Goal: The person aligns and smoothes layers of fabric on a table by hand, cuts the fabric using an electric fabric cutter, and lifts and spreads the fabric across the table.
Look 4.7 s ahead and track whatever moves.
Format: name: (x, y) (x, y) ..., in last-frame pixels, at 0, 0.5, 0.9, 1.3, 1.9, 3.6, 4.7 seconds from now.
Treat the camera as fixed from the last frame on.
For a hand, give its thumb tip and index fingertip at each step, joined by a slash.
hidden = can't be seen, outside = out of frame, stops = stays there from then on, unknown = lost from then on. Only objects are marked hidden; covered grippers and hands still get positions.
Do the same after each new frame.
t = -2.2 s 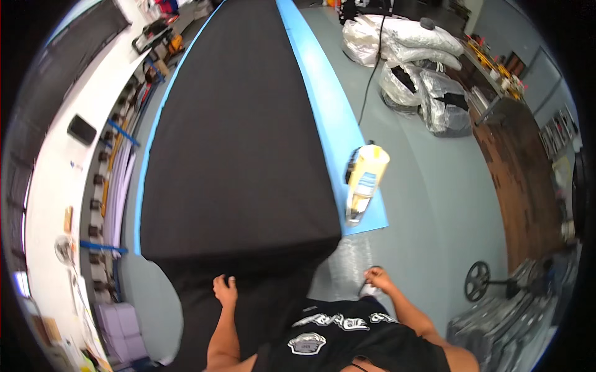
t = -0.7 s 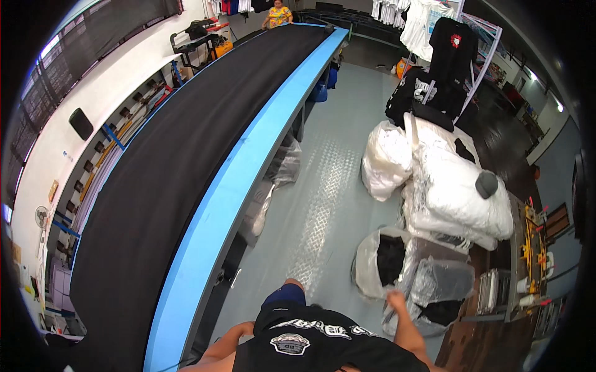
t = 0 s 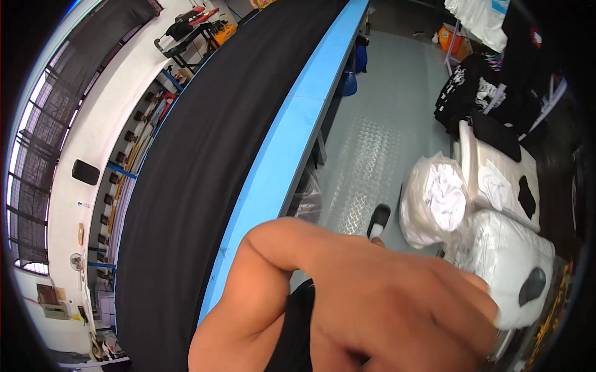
long black fabric sheet: (191, 163) (191, 163) (191, 163) (191, 163) (191, 163) (306, 8) (307, 14)
left hand: (369, 358)/(426, 329) outside outside (388, 18)/(384, 19) (333, 16)/(342, 20) (334, 20)/(337, 21) (326, 37)/(327, 40)
right hand: (407, 297)/(406, 299) (458, 128)/(457, 131) (434, 135)/(434, 138) (446, 85)/(446, 87) (365, 3)/(357, 1) (359, 4)/(360, 5) (350, 4)/(352, 5)

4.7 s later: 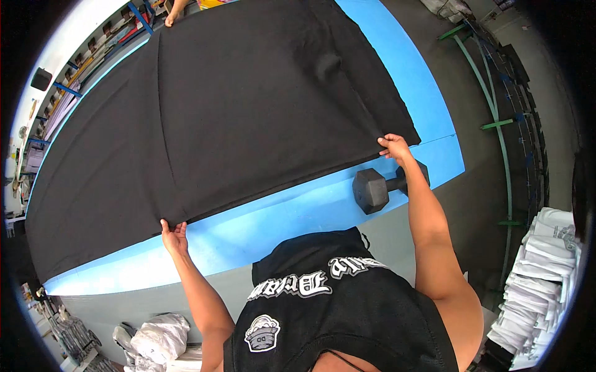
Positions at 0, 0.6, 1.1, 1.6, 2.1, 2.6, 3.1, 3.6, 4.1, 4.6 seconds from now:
long black fabric sheet: (200, 126) (220, 129) (223, 134) (219, 139) (191, 165) (192, 166) (208, 145) stops
black hex dumbbell: (392, 184) (392, 184) (392, 184) (392, 184) (392, 184) (392, 184) (392, 184) (383, 188) (366, 167) (348, 158)
left hand: (161, 219)/(168, 216) (165, 212)/(170, 221) (170, 217)/(174, 227) (172, 219)/(175, 230) (173, 218)/(177, 232) (182, 219)/(183, 234) (268, 172)/(251, 155) (264, 171)/(249, 155) (270, 167)/(256, 152) (280, 161)/(269, 147)
right hand: (379, 138)/(381, 142) (381, 133)/(383, 137) (376, 151)/(380, 152) (376, 147)/(381, 142) (352, 150)/(353, 128) (353, 150)/(353, 128) (343, 153)/(343, 128) (389, 190)/(377, 179) (367, 176)/(365, 169) (349, 165)/(346, 161)

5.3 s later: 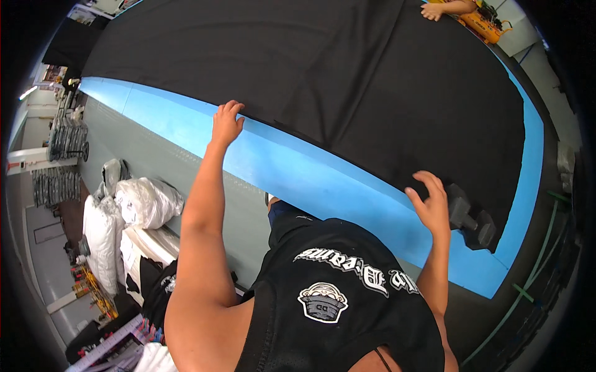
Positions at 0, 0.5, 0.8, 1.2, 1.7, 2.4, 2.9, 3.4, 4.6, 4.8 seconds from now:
long black fabric sheet: (289, 65) (294, 60) (293, 59) (294, 71) (276, 85) (254, 84) (258, 79) (288, 73) (299, 85) (299, 85)
left hand: (244, 116)/(244, 105) (258, 97)/(256, 98) (245, 89)/(238, 91) (173, 82)/(170, 83) (182, 87)/(179, 88) (196, 92)/(190, 86) (196, 94)/(194, 87) (202, 97)/(202, 93) (246, 111)/(248, 91) (250, 109)/(252, 88)
right hand: (416, 190)/(424, 178) (390, 145)/(408, 140) stops

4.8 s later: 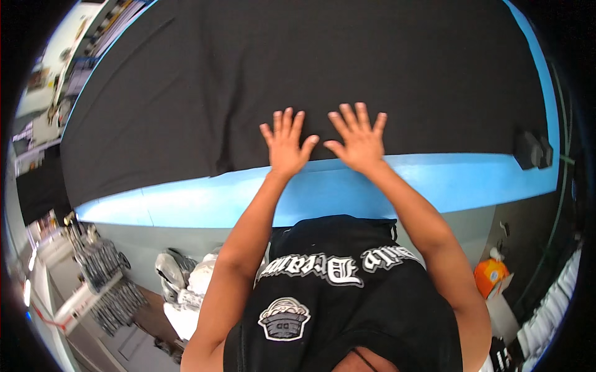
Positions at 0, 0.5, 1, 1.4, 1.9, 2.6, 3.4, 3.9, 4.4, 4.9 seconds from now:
long black fabric sheet: (284, 74) (284, 74) (153, 140) (160, 142) (153, 151) (157, 158) (152, 146) stops
left hand: (315, 138)/(300, 114) (194, 175)/(190, 168) (193, 158)/(194, 158) (126, 178)/(126, 177) (144, 174)/(141, 171) (156, 171)/(153, 169) (186, 156)/(180, 144) (221, 154)/(213, 134) (180, 154)/(170, 142) (154, 174)/(150, 169)
right hand: (331, 142)/(337, 113) (304, 120)/(317, 94) (312, 116)/(326, 92) unknown

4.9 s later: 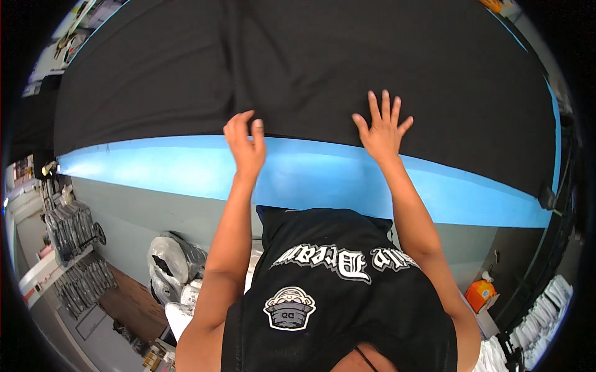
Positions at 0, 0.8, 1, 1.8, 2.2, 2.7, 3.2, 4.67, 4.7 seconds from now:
long black fabric sheet: (307, 65) (245, 64) (236, 70) (215, 89) (228, 90) (236, 89) (220, 77) stops
left hand: (258, 123)/(252, 113) (217, 113)/(216, 116) (186, 106)/(182, 112) (134, 117)/(132, 115) (157, 125)/(156, 125) (156, 132)/(155, 131) (174, 110)/(170, 107) (191, 121)/(184, 103) (192, 121)/(186, 103)

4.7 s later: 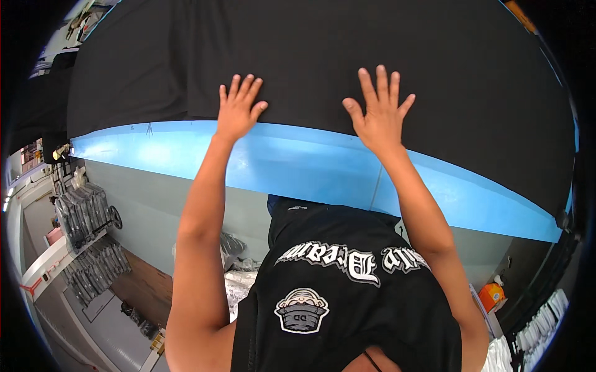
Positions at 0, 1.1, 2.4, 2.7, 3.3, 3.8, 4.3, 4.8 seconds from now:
long black fabric sheet: (317, 60) (250, 51) (242, 58) (249, 59) (238, 68) (248, 60) (273, 55) (273, 55)
left hand: (267, 103)/(261, 81) (221, 107)/(222, 100) (143, 106)/(143, 106) (153, 109)/(153, 110) (156, 112)/(155, 113) (155, 110)/(155, 111) (220, 99)/(218, 80) (253, 106)/(251, 83)

